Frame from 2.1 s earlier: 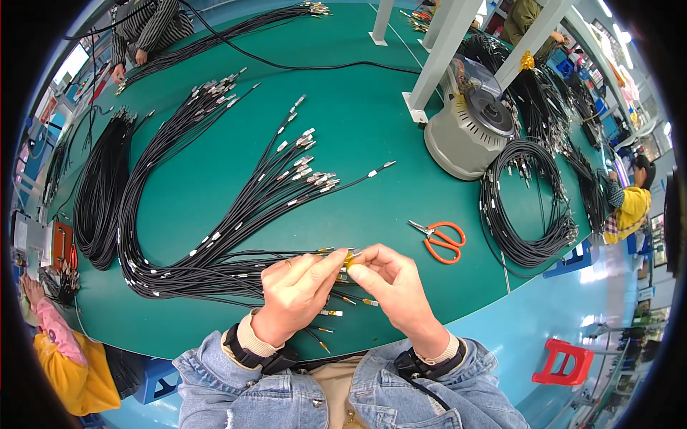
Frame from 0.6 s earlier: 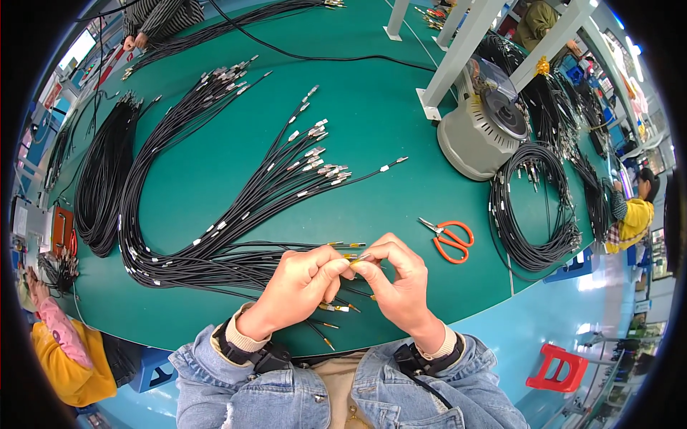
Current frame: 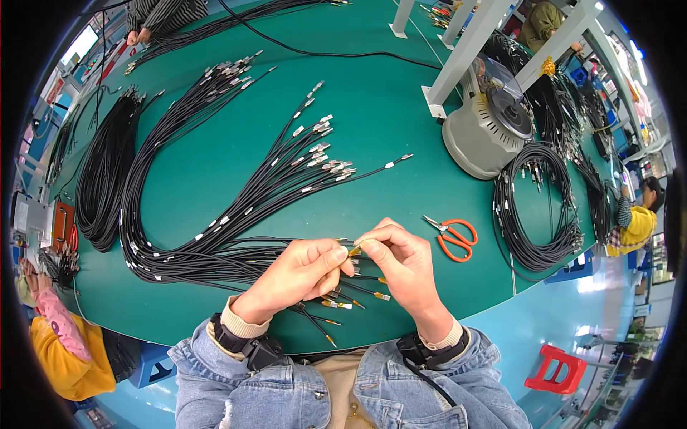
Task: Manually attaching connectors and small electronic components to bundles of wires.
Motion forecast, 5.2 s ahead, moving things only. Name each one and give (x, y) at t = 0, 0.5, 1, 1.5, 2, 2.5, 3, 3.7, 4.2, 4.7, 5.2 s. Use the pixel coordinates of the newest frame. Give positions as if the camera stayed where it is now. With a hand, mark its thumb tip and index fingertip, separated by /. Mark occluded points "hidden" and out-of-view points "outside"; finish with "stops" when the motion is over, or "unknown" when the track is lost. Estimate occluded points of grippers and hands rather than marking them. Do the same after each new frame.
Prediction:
black cable with metal connector: hidden hidden (317, 181) (345, 223) (349, 237) (354, 239) (352, 244) (351, 244) (355, 243) stops
piece of yellow tape: hidden hidden hidden hidden hidden hidden hidden hidden (390, 242) (364, 252) (362, 247)
left hand: (344, 245)/(348, 276) (361, 263)/(361, 269) (316, 190)/(311, 184) (326, 232)/(318, 227) (331, 251)/(331, 241) (345, 247)/(342, 239) (346, 251)/(342, 246) (347, 249)/(346, 242) (350, 248)/(350, 240) (350, 254)/(351, 246) (352, 255)/(352, 246)
right hand: (364, 247)/(359, 247) (374, 253)/(368, 251) (403, 242)/(397, 237) (385, 223)/(379, 218) (372, 234)/(371, 234) (399, 213)/(395, 216) (479, 100)/(476, 107) (518, 113)/(525, 104) (393, 248)/(395, 248) (363, 258)/(365, 264) (362, 253)/(366, 260)

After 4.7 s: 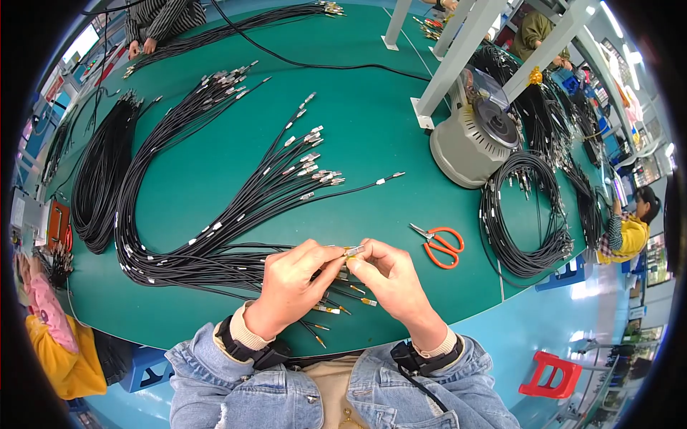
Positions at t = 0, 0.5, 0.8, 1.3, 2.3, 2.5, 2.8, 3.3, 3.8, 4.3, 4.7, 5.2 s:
black cable with metal connector: (346, 253) (344, 253) (347, 254) (341, 252) (338, 260) (334, 261) (333, 267) (338, 269) (347, 262) hidden hidden hidden
black cable with metal connector: (381, 181) (381, 181) (381, 181) (381, 181) (381, 181) (381, 181) (381, 181) (381, 181) (381, 181) (382, 181) (405, 212) (418, 238)
piece of yellow tape: (351, 258) (350, 253) (348, 254) (346, 254) (344, 258) (340, 261) (337, 267) (342, 271) (351, 262) hidden hidden hidden
left hand: (338, 260)/(339, 252) (340, 261)/(339, 252) (337, 261)/(344, 252) (331, 258)/(337, 246) (332, 259)/(328, 261) (330, 261)/(326, 268) (327, 265)/(326, 285) (335, 273)/(330, 287) (340, 267)/(337, 268) (347, 203)/(342, 193) (368, 220)/(368, 207) (375, 249)/(379, 239)
right hand: (350, 264)/(352, 270) (349, 259)/(353, 266) (349, 263)/(350, 266) (347, 271)/(344, 261) (343, 267)/(345, 265) (341, 270)/(344, 261) (334, 270)/(337, 259) (345, 280)/(344, 267) (357, 268)/(353, 257) (502, 169)/(497, 168) (507, 174)/(497, 171) (438, 237)/(432, 236)

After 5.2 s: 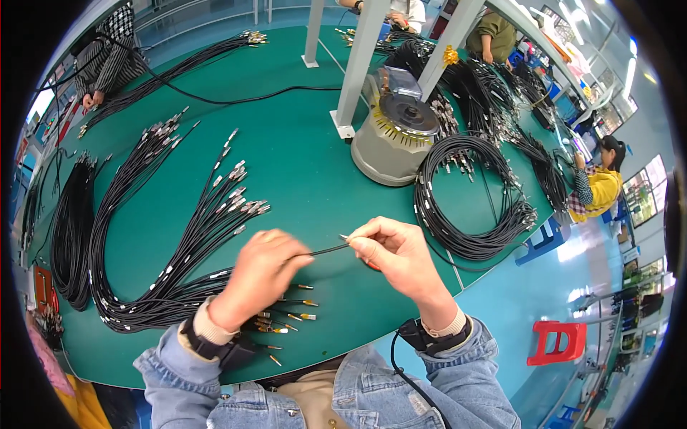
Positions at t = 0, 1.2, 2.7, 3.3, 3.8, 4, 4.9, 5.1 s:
black cable with metal connector: (335, 248) (342, 262) (271, 273) (275, 273) stops
piece of yellow tape: hidden (430, 138) (286, 270) (290, 271) stops
left hand: (303, 266)/(303, 256) (331, 272)/(329, 269) (273, 281)/(269, 281) (275, 283)/(272, 282) (275, 284)/(272, 282) (275, 284)/(273, 282) (274, 283)/(276, 274) (274, 284)/(277, 275)
right hand: (354, 243)/(349, 243) (437, 134)/(434, 137) (290, 276)/(291, 275) (291, 274)/(294, 277) (294, 277)/(295, 278) stops

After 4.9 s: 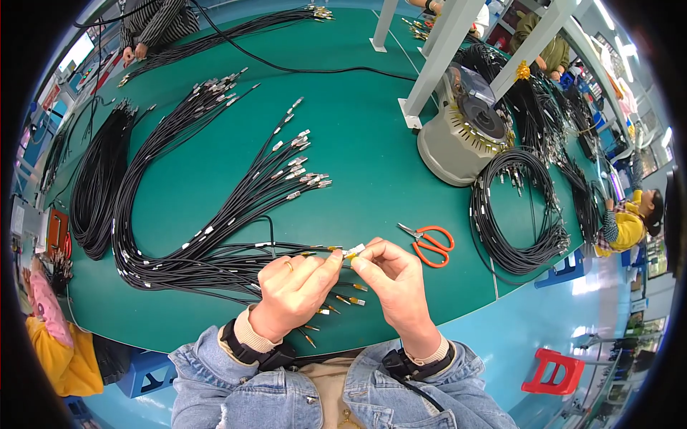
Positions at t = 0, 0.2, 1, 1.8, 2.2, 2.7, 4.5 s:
black cable with metal connector: (343, 254) (345, 254) (349, 254) (341, 254) (341, 255) (339, 255) (383, 251)
piece of yellow tape: (351, 257) (351, 256) hidden (346, 253) (348, 255) (346, 254) (396, 245)
left hand: (329, 262)/(337, 254) (329, 264)/(338, 255) (332, 264)/(346, 252) (334, 261)/(332, 249) (335, 261)/(332, 258) (332, 256)/(331, 264) (302, 220)/(300, 211)

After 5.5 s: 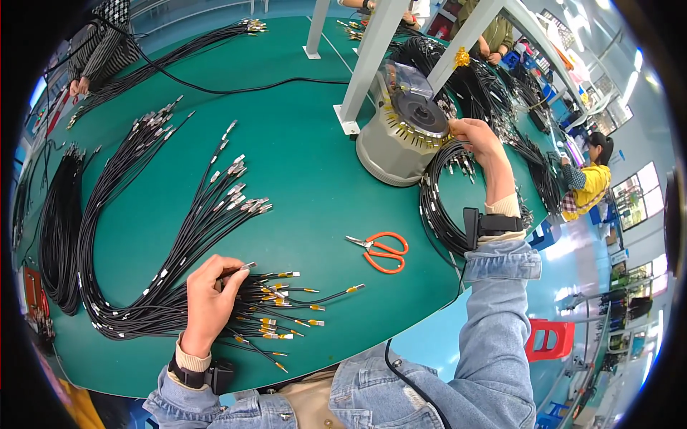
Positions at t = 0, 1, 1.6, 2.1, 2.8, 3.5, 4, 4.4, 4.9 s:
black cable with metal connector: (243, 267) (227, 270) (225, 274) (226, 274) (224, 272) (228, 280) (230, 279) stops
piece of yellow tape: (449, 131) (232, 275) (226, 272) (227, 273) stops
left hand: (242, 272)/(239, 268) (228, 280)/(225, 276) (228, 282)/(225, 275) (230, 285)/(226, 280) (222, 284)/(216, 268) (228, 287)/(222, 275) stops
right hand: (452, 120)/(449, 122) (235, 280)/(235, 280) (232, 279)/(232, 279) (231, 279)/(233, 280) (236, 278)/(233, 270) (235, 284)/(236, 284) stops

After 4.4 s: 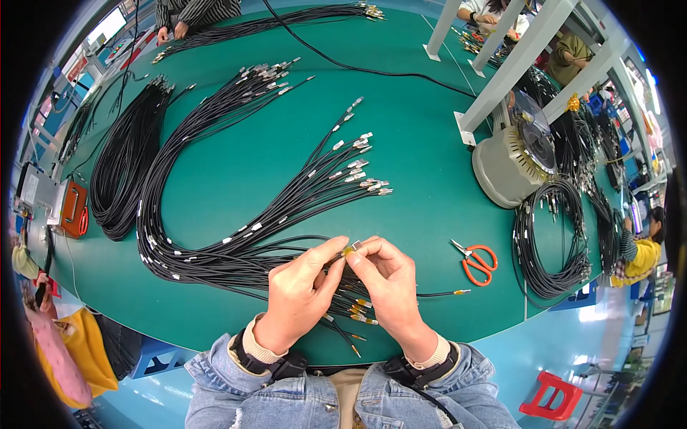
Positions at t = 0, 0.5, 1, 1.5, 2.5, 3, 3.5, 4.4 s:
black cable with metal connector: (346, 252) (349, 248) (340, 249) (339, 254) (327, 285) (354, 286) (366, 292) hidden
piece of yellow tape: (348, 251) (345, 250) (343, 248) (343, 251) (332, 286) (359, 285) hidden hidden
left hand: (341, 262)/(341, 239) (338, 259)/(344, 242) (331, 256)/(331, 244) (333, 254)/(331, 255) (324, 275)/(322, 301) (349, 283)/(350, 289) (336, 274)/(335, 261) (339, 226)/(340, 215)
right hand: (350, 257)/(350, 260) (350, 258)/(348, 258) (351, 260)/(346, 255) (347, 259)/(344, 259) (334, 286)/(331, 276) (367, 286)/(361, 279) (381, 291)/(375, 290) (451, 269)/(447, 262)

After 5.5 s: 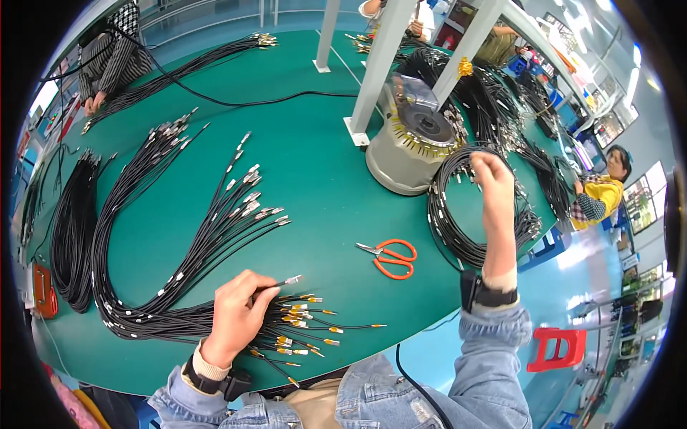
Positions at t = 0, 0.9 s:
black cable with metal connector: (281, 283) (269, 276)
right hand: (474, 160)/(468, 155) (438, 154)/(435, 157)

